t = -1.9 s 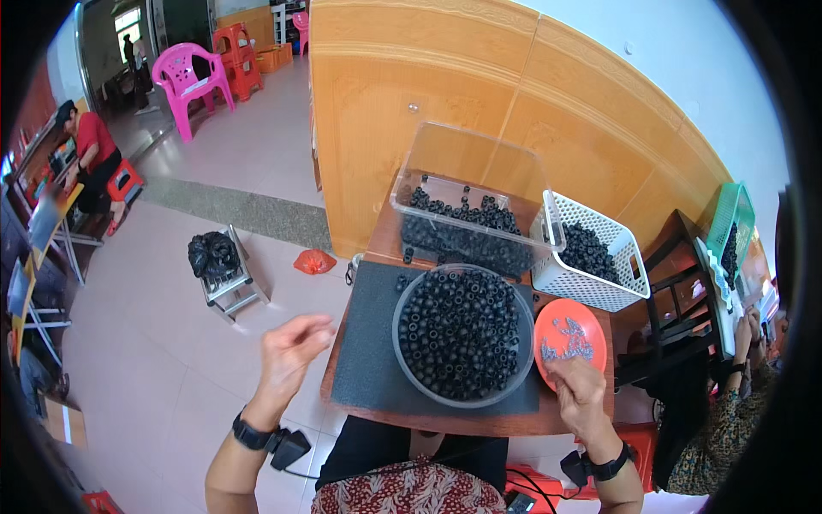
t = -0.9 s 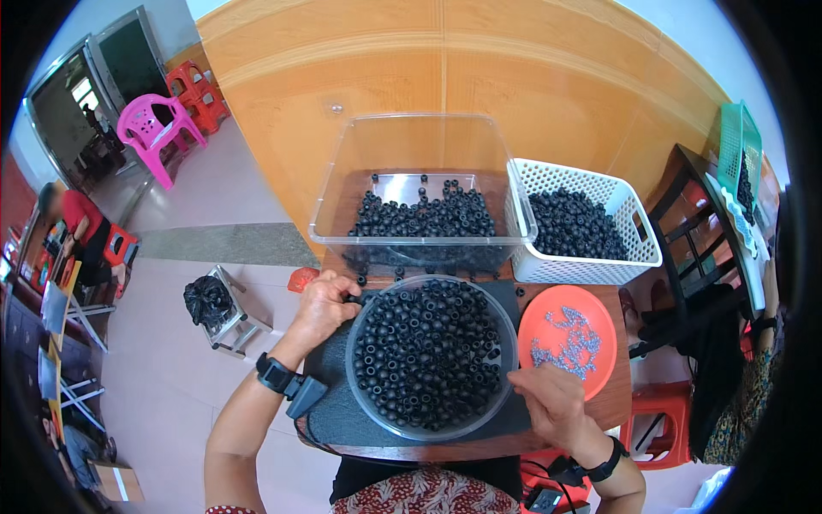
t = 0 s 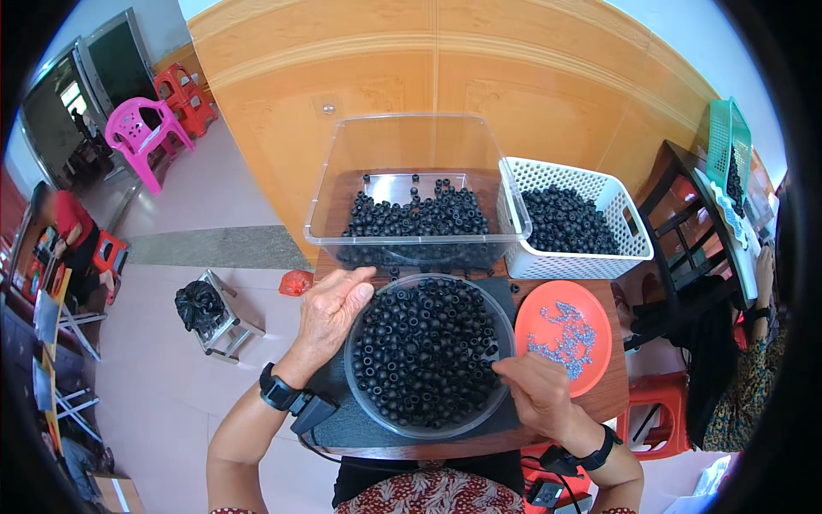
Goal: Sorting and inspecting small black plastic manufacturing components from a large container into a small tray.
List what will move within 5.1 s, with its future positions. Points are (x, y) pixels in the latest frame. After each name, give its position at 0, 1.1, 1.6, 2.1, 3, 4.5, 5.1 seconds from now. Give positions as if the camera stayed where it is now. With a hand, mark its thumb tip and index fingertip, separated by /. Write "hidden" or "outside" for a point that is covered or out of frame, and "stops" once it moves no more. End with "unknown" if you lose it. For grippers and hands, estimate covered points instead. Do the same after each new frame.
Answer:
small black plastic bead: (356, 286) (356, 286) (358, 284) (374, 313) (419, 391) (446, 396) (463, 401)
left hand: (377, 300)/(373, 282) (353, 297)/(345, 284) (363, 291)/(350, 286) (357, 285)/(350, 283) (419, 387)/(422, 375) (458, 399)/(462, 383) (467, 407)/(472, 387)
right hand: (512, 379)/(502, 367) (486, 332)/(480, 304) (476, 274)/(473, 262) (524, 305)/(524, 295) (475, 392)/(480, 375) (547, 328)/(552, 323) (493, 405)/(488, 405)

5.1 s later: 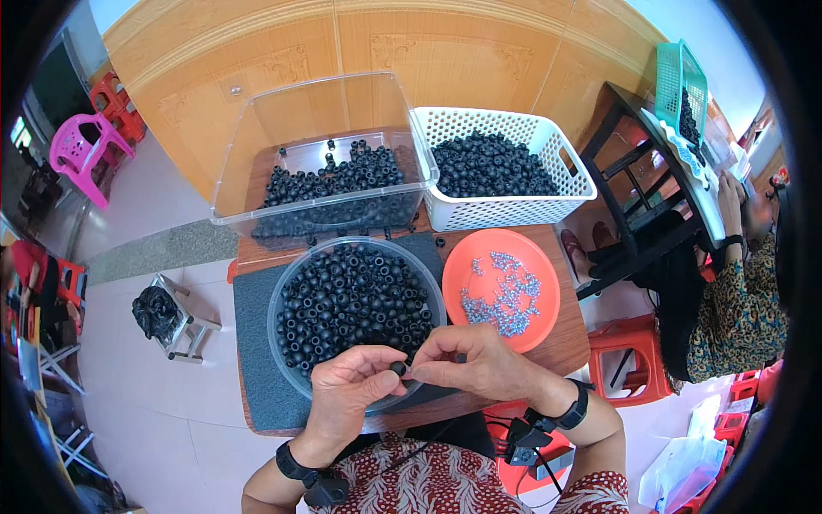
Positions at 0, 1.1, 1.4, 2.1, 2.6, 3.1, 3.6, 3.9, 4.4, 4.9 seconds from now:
small black plastic bead: (398, 369) (394, 398) (392, 413) (390, 412) (364, 375) (369, 364) (373, 373) (381, 378) stops
left hand: (395, 375)/(398, 353) (392, 398)/(396, 388) (388, 414)/(398, 403) (387, 413)/(393, 401) (358, 378)/(368, 365) (362, 367)/(365, 350) (369, 379)/(369, 360) (373, 384)/(380, 365) stops
right hand: (421, 372)/(418, 371) (427, 247)/(430, 247) (412, 237)/(416, 240) (413, 226)/(422, 227) (413, 303)/(412, 306) (379, 380)/(382, 365) (392, 385)/(382, 375) (398, 381)/(399, 365) (397, 384)/(397, 371) (403, 382)/(396, 372)

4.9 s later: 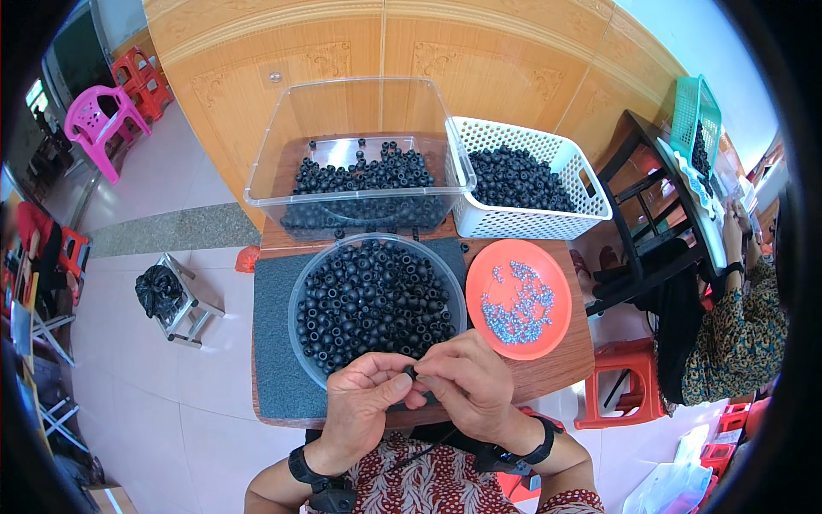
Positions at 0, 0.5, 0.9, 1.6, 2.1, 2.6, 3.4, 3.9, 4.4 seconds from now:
round clear bowl of black beads: (376, 315) (376, 315) (376, 315) (376, 315) (376, 315) (376, 315) (374, 330) (372, 342) (372, 342)
dark grey mat: (365, 329) (365, 329) (365, 329) (365, 329) (365, 329) (365, 329) (369, 338) (367, 347) (367, 347)
small black plastic bead: (410, 373) (417, 375) (411, 376) (422, 389) (428, 377) hidden hidden hidden hidden
left hand: (404, 378)/(410, 360) (410, 379)/(418, 363) (402, 378)/(408, 367) (411, 388)/(425, 384) (408, 381)/(418, 373) (290, 348)/(272, 329) (296, 375)/(281, 333) (272, 343)/(256, 326) (320, 212)/(306, 202)
right hand: (428, 377)/(425, 365) (426, 379)/(424, 365) (415, 392)/(418, 357) (421, 392)/(439, 388) (428, 381)/(450, 379) (522, 181)/(539, 171) (460, 250)/(462, 247) (441, 256)/(438, 248) (451, 244)/(448, 235)

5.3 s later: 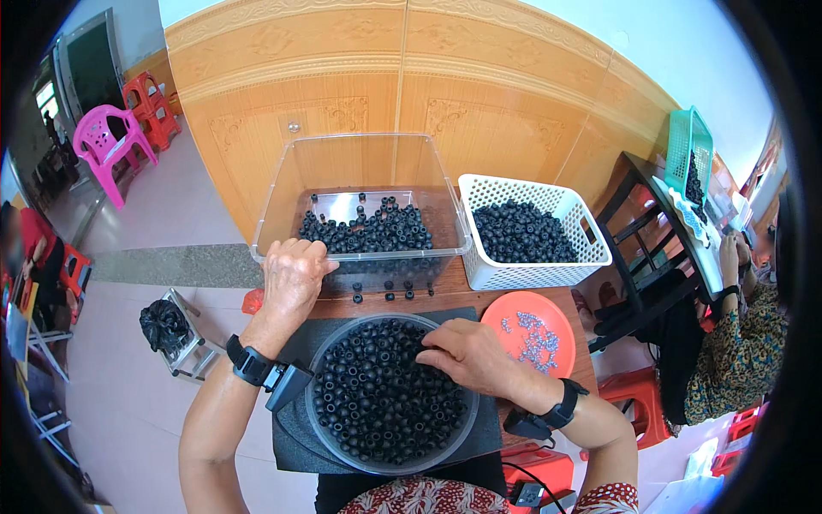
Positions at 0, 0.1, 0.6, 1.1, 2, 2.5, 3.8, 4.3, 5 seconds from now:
left hand: (332, 266)/(316, 266) (333, 264)/(319, 264) (352, 264)/(342, 260) (341, 319)/(350, 296) (374, 316)/(396, 293) (381, 322)/(407, 298) (395, 331)/(415, 299) (395, 328)/(403, 294) (371, 316)/(378, 308)
right hand: (430, 350)/(432, 340) (432, 337)/(433, 329) (437, 302)/(433, 300) (433, 306)/(425, 302) (412, 307)/(415, 307) (408, 311)/(414, 304) (411, 311)/(410, 306) (422, 306)/(422, 303) (440, 303)/(436, 299)

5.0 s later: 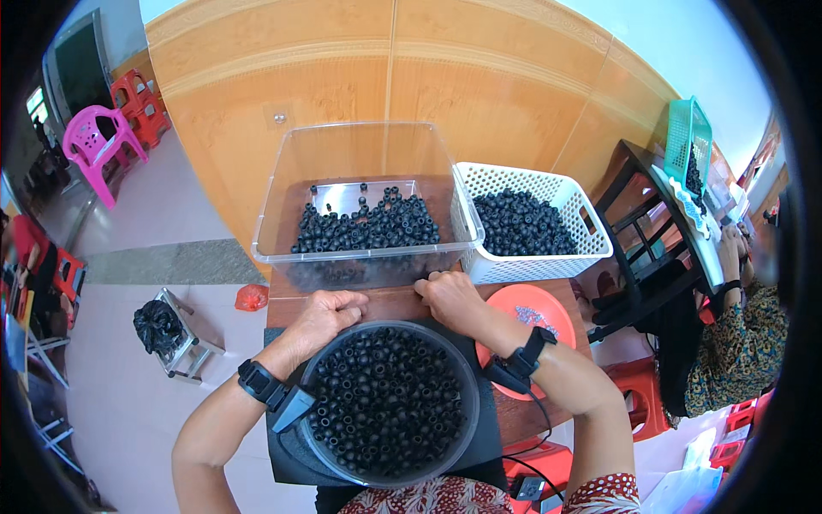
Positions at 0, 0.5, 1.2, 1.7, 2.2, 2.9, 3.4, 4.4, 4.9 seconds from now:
round clear bowl of black beads: (389, 403) (389, 403) (389, 403) (387, 398) (385, 396) (387, 377) (386, 369) stops
dark grey mat: (383, 406) (383, 406) (383, 406) (382, 393) (379, 395) (383, 390) (379, 381) stops
small black plastic bead: hidden hidden hidden hidden hidden hidden hidden (405, 405) (435, 432)
left hand: (361, 314)/(368, 305) (340, 267)/(329, 233) (309, 306)/(296, 278) (295, 402)/(294, 395) (294, 394)/(296, 395) (300, 370)/(301, 374) (299, 372)/(302, 372) (408, 416)/(412, 399) (426, 433)/(434, 415)
right hand: (432, 297)/(428, 293) (421, 384)/(429, 367) (558, 343)/(563, 334) (531, 240)/(525, 256) (508, 404)/(506, 385) (464, 466)/(476, 419) (466, 444)/(475, 407) (485, 429)/(492, 416) (448, 434)/(452, 423)

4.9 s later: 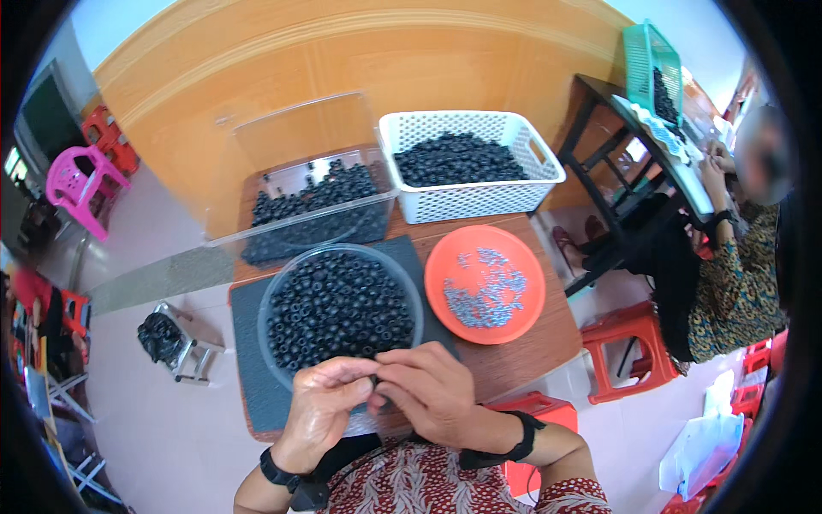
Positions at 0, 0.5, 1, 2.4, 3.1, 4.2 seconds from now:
small black plastic bead: (374, 380) (373, 380) (378, 380) (376, 389) (361, 393) (364, 412)
left hand: (366, 382)/(375, 364) (370, 383)/(376, 370) (375, 383)/(382, 371) (377, 395)/(382, 378) (356, 396)/(363, 384) (360, 417)/(367, 403)
right hand: (389, 383)/(385, 368) (478, 279)/(474, 268) (481, 260)/(477, 252) (383, 388)/(397, 385) (394, 279)/(396, 274) (376, 328)/(360, 322)

